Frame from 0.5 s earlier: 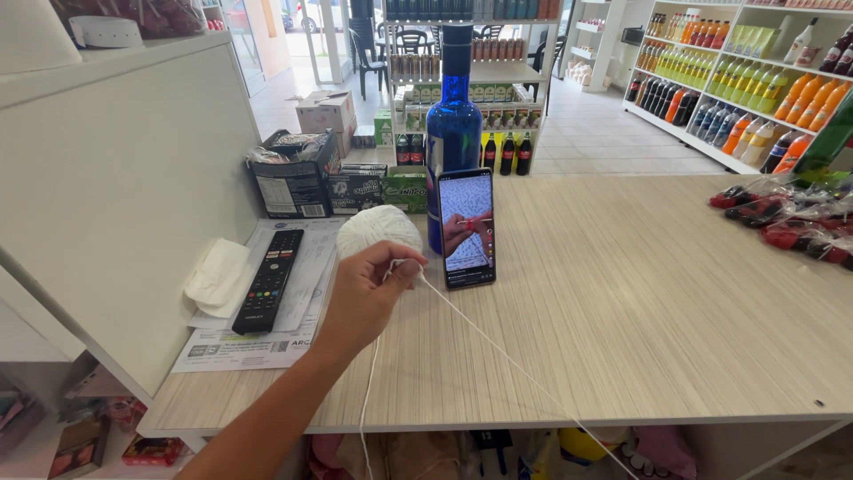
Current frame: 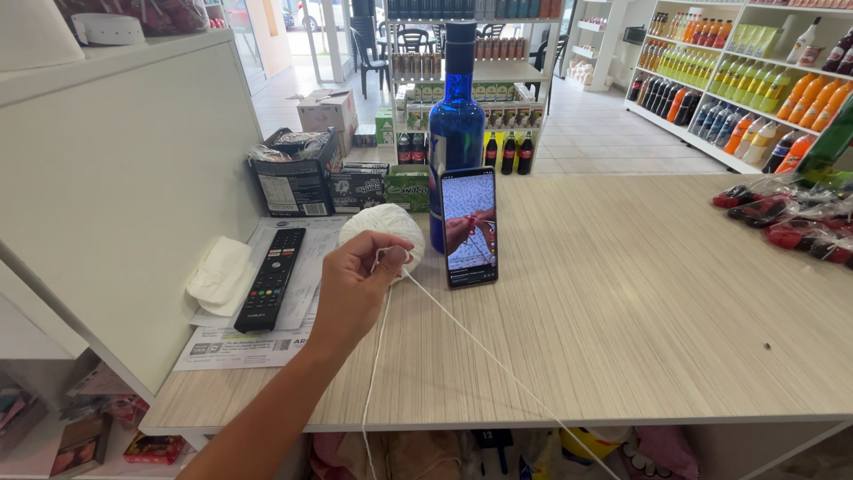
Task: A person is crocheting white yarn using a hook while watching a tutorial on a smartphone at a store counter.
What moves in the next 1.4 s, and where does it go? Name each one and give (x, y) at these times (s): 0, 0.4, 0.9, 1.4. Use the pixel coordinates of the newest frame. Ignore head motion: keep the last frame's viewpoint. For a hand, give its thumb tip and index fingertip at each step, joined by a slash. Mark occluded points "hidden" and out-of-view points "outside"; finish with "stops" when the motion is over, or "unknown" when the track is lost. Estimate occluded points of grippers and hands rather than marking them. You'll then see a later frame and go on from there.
white yarn strand: (413, 280) (446, 314) (457, 339) (455, 325)
thin copper-colored crochet hook: hidden hidden (503, 371) (549, 418)
left hand: (405, 244)/(412, 244) (454, 290)/(453, 285) (464, 322)/(462, 320) (452, 302)/(454, 308)

